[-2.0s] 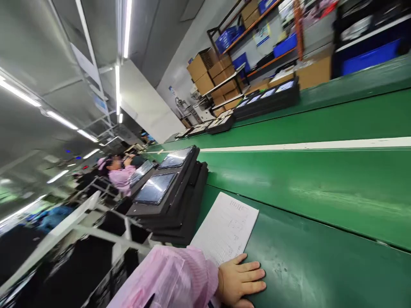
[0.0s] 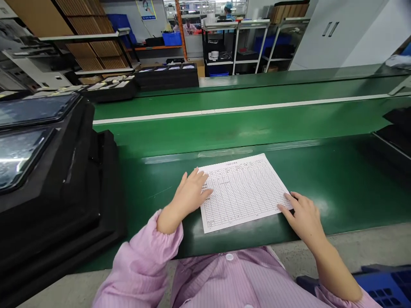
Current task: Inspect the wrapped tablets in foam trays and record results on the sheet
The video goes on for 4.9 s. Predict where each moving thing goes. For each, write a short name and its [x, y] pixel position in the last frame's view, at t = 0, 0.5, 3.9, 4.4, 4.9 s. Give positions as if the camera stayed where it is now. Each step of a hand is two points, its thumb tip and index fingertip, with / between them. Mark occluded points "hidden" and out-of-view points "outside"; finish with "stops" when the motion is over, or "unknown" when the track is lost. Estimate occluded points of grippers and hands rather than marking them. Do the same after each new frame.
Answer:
white printed record sheet: [243, 190] [240, 190] [213, 190] stops
left hand: [210, 190]/[208, 176] [215, 170]/[211, 163] [192, 173]/[182, 167] [188, 172]/[178, 168] [186, 173]/[177, 168]
right hand: [282, 203]/[283, 197] [271, 190]/[271, 177] unknown

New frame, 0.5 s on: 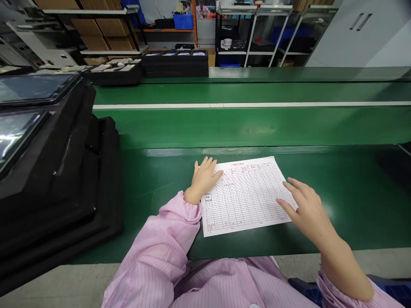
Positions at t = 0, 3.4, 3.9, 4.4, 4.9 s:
white printed record sheet: [244, 193] [216, 192] stops
blue pen: hidden hidden hidden outside [200, 268]
left hand: [219, 170]/[216, 161] [194, 170]/[185, 163] [190, 169]/[180, 164] [188, 170]/[179, 164] [176, 179]/[176, 189]

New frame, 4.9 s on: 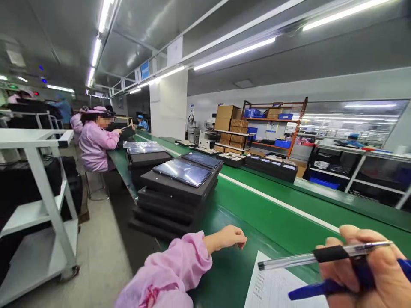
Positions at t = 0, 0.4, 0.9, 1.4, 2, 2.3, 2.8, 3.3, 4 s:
black and clear pen: hidden [288, 256] [260, 238] [257, 239] [248, 238] [258, 250] [255, 248] [246, 244] [207, 251]
blue pen: [266, 279] [302, 268] [273, 245] [265, 246] [257, 238] [266, 248] [262, 244] [254, 242] [215, 251]
clear pen cap with black clip: hidden hidden [321, 274] [312, 283] [289, 286] [276, 284] [272, 279] [257, 275] [207, 281]
left hand: [250, 236]/[245, 244] [307, 293]/[301, 285] [280, 250]/[281, 266] [277, 249]/[277, 261] [265, 237]/[268, 251] [267, 242]/[273, 255] [267, 240]/[272, 258] [260, 241]/[261, 256] [224, 255]/[220, 274]

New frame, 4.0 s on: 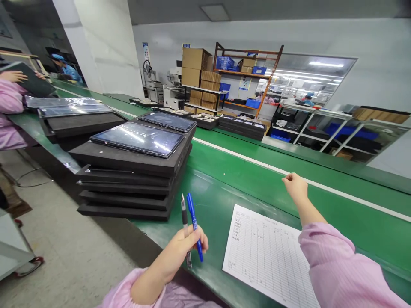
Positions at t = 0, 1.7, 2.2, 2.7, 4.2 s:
black and clear pen: [186, 229] hidden hidden [130, 284] [198, 189]

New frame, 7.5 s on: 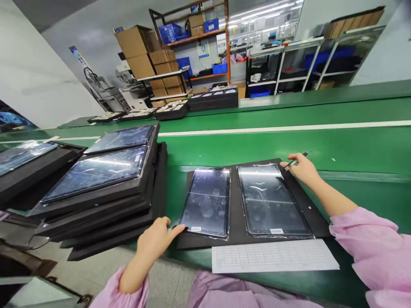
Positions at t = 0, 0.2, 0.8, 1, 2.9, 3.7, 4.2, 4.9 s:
black and clear pen: [294, 161] [326, 179] [352, 195] [341, 231] [333, 230] [270, 241] [262, 243] [249, 246]
black foam tray: [247, 205] [238, 203] stops
plastic-wrapped tablet: [207, 201] [207, 196] [207, 196] [207, 196] [207, 196] [212, 204] [257, 197] [242, 192]
left hand: [184, 225]/[174, 227] [186, 273]/[194, 264] unknown
right hand: [280, 165]/[287, 160] [304, 176]/[307, 175] [341, 183]/[333, 177] [327, 213]/[318, 204] [313, 226]/[311, 215] [258, 239]/[254, 233] unknown

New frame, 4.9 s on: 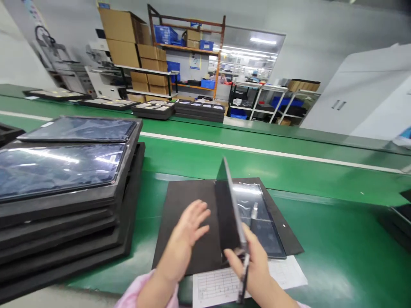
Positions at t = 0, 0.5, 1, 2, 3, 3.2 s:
white printed record sheet: [222, 285] [222, 285] [222, 285] [251, 273] [265, 292] [265, 292]
black and clear pen: [245, 272] [295, 230] [299, 212] hidden [327, 289] [313, 286]
black foam tray: [218, 222] [218, 222] [227, 205] hidden [245, 217] [245, 217]
plastic-wrapped tablet: [230, 210] [193, 221] [198, 198] hidden [220, 211] [220, 211]
plastic-wrapped tablet: [258, 218] [258, 218] [256, 202] hidden [267, 213] [267, 213]
left hand: [193, 222]/[202, 203] [170, 221]/[156, 211] [187, 195]/[179, 199] outside/[244, 305] outside/[251, 296] [208, 206]/[212, 207]
right hand: [230, 252]/[237, 226] [281, 224]/[283, 216] [288, 207]/[292, 204] unknown

